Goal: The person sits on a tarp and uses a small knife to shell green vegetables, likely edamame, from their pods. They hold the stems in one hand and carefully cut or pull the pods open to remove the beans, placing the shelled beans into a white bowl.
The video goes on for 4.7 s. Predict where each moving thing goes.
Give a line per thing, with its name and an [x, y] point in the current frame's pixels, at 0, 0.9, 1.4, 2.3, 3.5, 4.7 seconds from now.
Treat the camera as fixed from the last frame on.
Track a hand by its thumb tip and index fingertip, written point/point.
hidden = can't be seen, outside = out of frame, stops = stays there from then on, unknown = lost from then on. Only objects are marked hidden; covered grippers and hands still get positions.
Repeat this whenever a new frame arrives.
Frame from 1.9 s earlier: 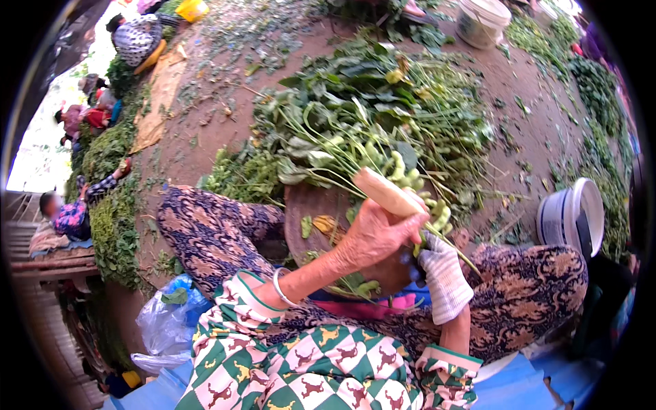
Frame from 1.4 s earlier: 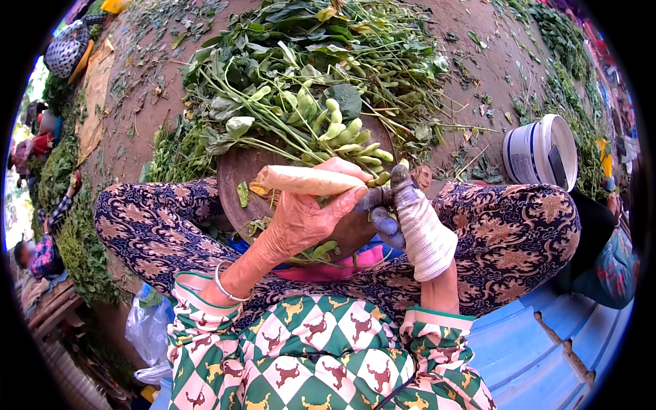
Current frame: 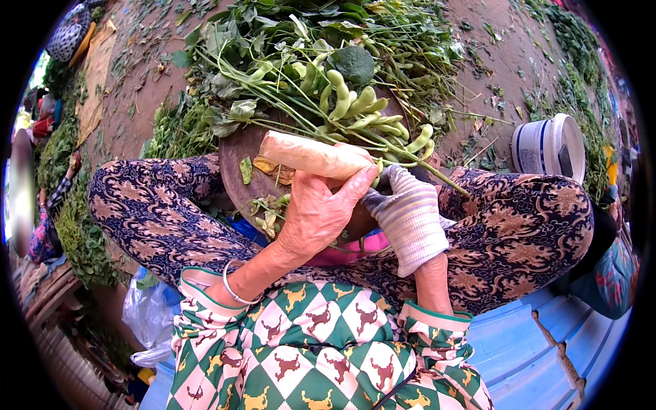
small knife with thick pale wooden handle: [317, 157] [315, 138] [323, 146] [334, 263] [312, 227] [363, 124]
leafy edamame stalk with green pods: [338, 121] [336, 120] [342, 120] [338, 135] [365, 127] [379, 117]
left hand: [372, 174]/[369, 167] [366, 165]/[366, 157] [379, 173]/[378, 164] [364, 268]/[364, 257] [348, 236]/[344, 227] [388, 130]/[389, 122]
right hand: [365, 192]/[378, 180] [375, 174]/[374, 183] [385, 169]/[385, 175] [386, 169]/[382, 188] [428, 161]/[420, 175] [472, 166]/[458, 158]

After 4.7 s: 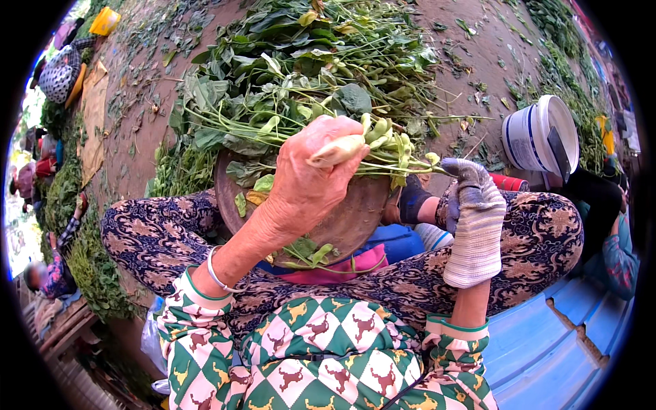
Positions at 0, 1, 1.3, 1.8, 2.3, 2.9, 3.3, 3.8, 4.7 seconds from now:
small knife with thick pale wooden handle: [337, 151] [285, 194] [284, 195] [293, 193] [281, 192] [286, 194] [297, 205] [285, 197] [293, 190]
leafy edamame stalk with green pods: [354, 141] [336, 160] [333, 161] [332, 161] [332, 162] [330, 163] [334, 160] [332, 168] [333, 161]
left hand: [362, 153]/[361, 145] [338, 201]/[341, 195] [339, 203]/[338, 194] [340, 202]/[339, 195] [333, 205]/[332, 191] [338, 209]/[338, 199] [347, 221]/[347, 212] [337, 218]/[338, 209] [348, 198]/[345, 190]
right hand: [452, 174]/[437, 168] [370, 198]/[367, 202] [357, 218]/[362, 209] [341, 219]/[354, 216] [338, 215]/[346, 220] [351, 205]/[343, 216] [347, 222]/[361, 206] [346, 206]/[338, 197] [359, 220]/[345, 208]

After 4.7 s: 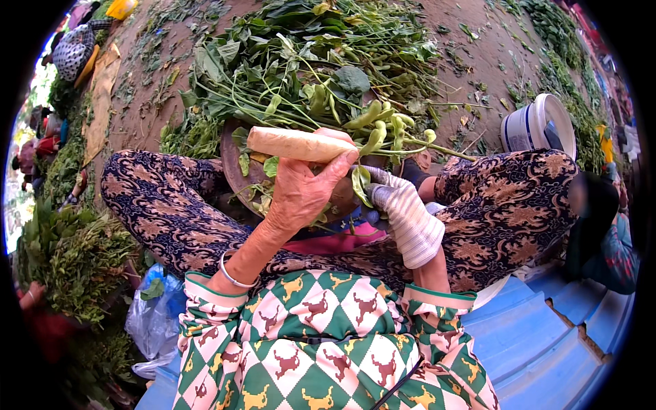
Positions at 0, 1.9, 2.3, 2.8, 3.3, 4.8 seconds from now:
small knife with thick pale wooden handle: [302, 146] [300, 148] [308, 148] [325, 184] [288, 164] [299, 155]
leafy edamame stalk with green pods: [341, 129] [343, 135] [347, 141] [341, 144] stops
left hand: [355, 156]/[353, 149] [348, 165]/[348, 157] [355, 166]/[355, 159] [362, 194]/[361, 183] [337, 174]/[339, 166] [346, 174]/[349, 169]
right hand: [364, 187]/[350, 176] [362, 191]/[347, 196] [357, 210]/[348, 212] [403, 163]/[378, 209] [351, 200]/[352, 194] [375, 171]/[351, 199]

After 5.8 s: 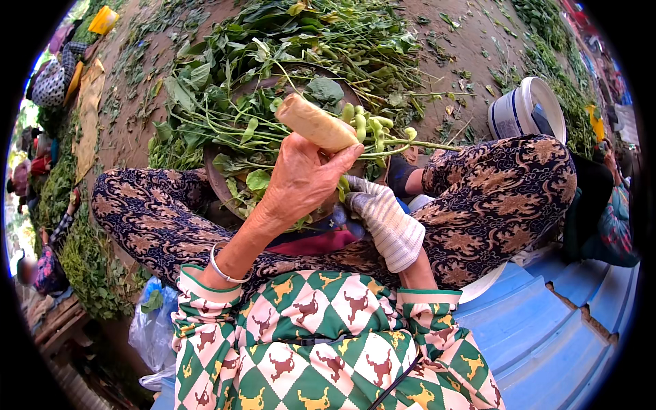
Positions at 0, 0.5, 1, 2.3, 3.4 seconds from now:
small knife with thick pale wooden handle: [319, 124] [320, 183] [286, 171] [278, 157] [279, 163]
left hand: [357, 153]/[355, 145] [353, 183]/[350, 171] [341, 181]/[340, 172] [329, 176]/[330, 169] [331, 187]/[331, 178]
right hand: [347, 188]/[333, 185] [377, 161]/[351, 195] [342, 188]/[347, 195] [344, 190]/[347, 196] [354, 181]/[346, 182]

